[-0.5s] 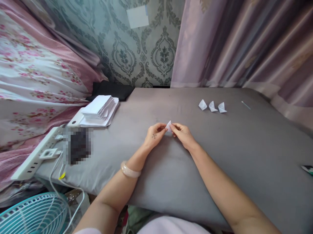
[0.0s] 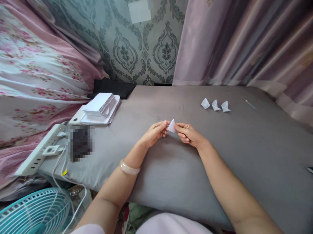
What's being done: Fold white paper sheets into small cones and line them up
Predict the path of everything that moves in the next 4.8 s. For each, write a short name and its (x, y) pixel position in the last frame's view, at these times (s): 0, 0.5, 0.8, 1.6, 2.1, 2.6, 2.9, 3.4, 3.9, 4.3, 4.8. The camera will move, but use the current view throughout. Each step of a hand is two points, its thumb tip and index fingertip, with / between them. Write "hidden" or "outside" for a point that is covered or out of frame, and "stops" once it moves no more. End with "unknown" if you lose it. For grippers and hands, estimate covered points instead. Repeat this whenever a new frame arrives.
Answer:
folded white paper cone: (172, 127) (171, 129) (171, 131) (169, 126) (169, 123) (168, 126) (166, 126) (167, 126) (164, 127) (162, 129) (166, 127)
left hand: (168, 122)/(173, 125) (171, 129)/(168, 133) (171, 130)/(169, 134) (170, 127)/(166, 126) (169, 124)/(165, 119) (169, 124)/(169, 125) (167, 122)/(167, 124) (168, 122)/(165, 125) (165, 121)/(162, 126) (165, 122)/(161, 128) (165, 123)/(165, 124)
right hand: (173, 126)/(170, 128) (173, 129)/(173, 133) (174, 129)/(174, 134) (170, 126)/(170, 126) (170, 125)/(172, 123) (168, 126)/(170, 126) (167, 125)/(166, 128) (163, 127)/(164, 134) (165, 125)/(167, 133) (164, 131)/(161, 128) (168, 126)/(168, 126)

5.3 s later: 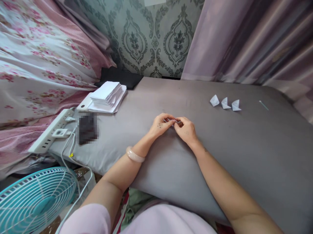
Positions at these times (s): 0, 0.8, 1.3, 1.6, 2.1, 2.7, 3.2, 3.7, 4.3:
left hand: (175, 121)/(175, 120) (174, 121)/(174, 122) (171, 122)/(172, 122) (169, 122)/(170, 122) (170, 125)/(174, 127) (171, 124)/(170, 122) (173, 123)/(169, 120) (173, 122)/(170, 120) (173, 121)/(169, 112)
right hand: (175, 122)/(173, 121) (175, 123)/(174, 123) (176, 124)/(175, 123) (177, 124)/(177, 120) (181, 125)/(175, 123) (177, 125)/(177, 124) (177, 123)/(179, 124) (178, 123)/(180, 125) (177, 122)/(182, 118)

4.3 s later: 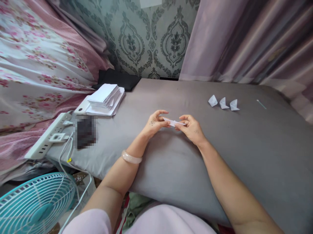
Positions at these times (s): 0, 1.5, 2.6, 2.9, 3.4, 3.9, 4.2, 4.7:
left hand: (171, 123)/(168, 114) (170, 117)/(165, 125) (172, 118)/(173, 116) (173, 121)/(174, 122) (169, 124)/(173, 124) (172, 123)/(173, 127) (171, 124)/(172, 127) (174, 126)/(175, 124)
right hand: (175, 124)/(181, 119) (167, 130)/(167, 133) (172, 122)/(170, 128) (172, 127)/(173, 131) (174, 128)/(173, 130) (173, 129)/(173, 132) (173, 127)/(173, 131) (175, 126)/(174, 128)

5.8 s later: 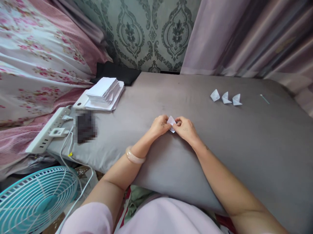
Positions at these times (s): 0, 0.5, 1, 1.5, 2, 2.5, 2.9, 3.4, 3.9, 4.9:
folded white paper cone: (172, 124) (167, 115) (168, 113) (169, 111) (168, 116) (169, 117) (169, 118) (167, 117) (167, 116) (205, 93)
left hand: (169, 125)/(170, 124) (164, 116)/(164, 112) (165, 114)/(165, 111) (166, 112)/(166, 108) (166, 116)/(168, 114) (167, 116)/(168, 115) (167, 114)/(169, 116) (164, 113)/(166, 117) (166, 111)/(167, 115) (164, 110)/(165, 112)
right hand: (174, 125)/(173, 123) (177, 118)/(177, 117) (172, 123)/(169, 121) (175, 122)/(171, 119) (176, 124)/(171, 124) (173, 126)/(168, 123) (174, 126)/(169, 125) (171, 125)/(169, 126) (170, 124)/(168, 125) (208, 102)/(204, 100)

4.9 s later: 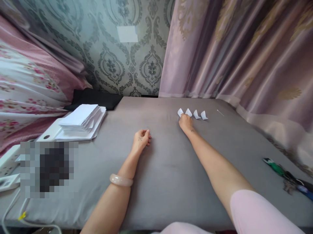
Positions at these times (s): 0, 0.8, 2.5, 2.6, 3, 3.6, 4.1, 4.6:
left hand: (149, 130)/(149, 132) (150, 132)/(150, 135) (72, 118)/(73, 113) (76, 117)/(76, 113) unknown
right hand: (184, 119)/(181, 117) (164, 141)/(162, 137) (153, 147)/(152, 142) stops

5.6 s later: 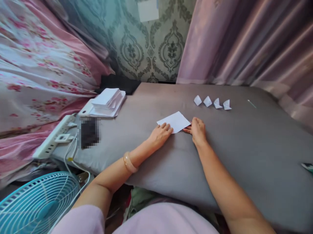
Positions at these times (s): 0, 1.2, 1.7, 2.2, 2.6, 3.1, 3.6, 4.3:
white paper sheet: (175, 122) (170, 126) (168, 120) (170, 126) (171, 128) (172, 124) stops
left hand: (168, 133)/(173, 133) (169, 135)/(166, 131) (163, 120)/(163, 122) (161, 126)/(164, 122) (158, 133)/(165, 127) (165, 130)/(165, 130) (166, 126)/(163, 128) (165, 126)/(162, 128)
right hand: (193, 118)/(191, 117) (180, 128)/(179, 129) (186, 112)/(178, 119) (177, 124)/(180, 117) (178, 126)/(176, 127) (179, 127)/(178, 129) (178, 126)/(181, 132) (179, 126)/(182, 131)

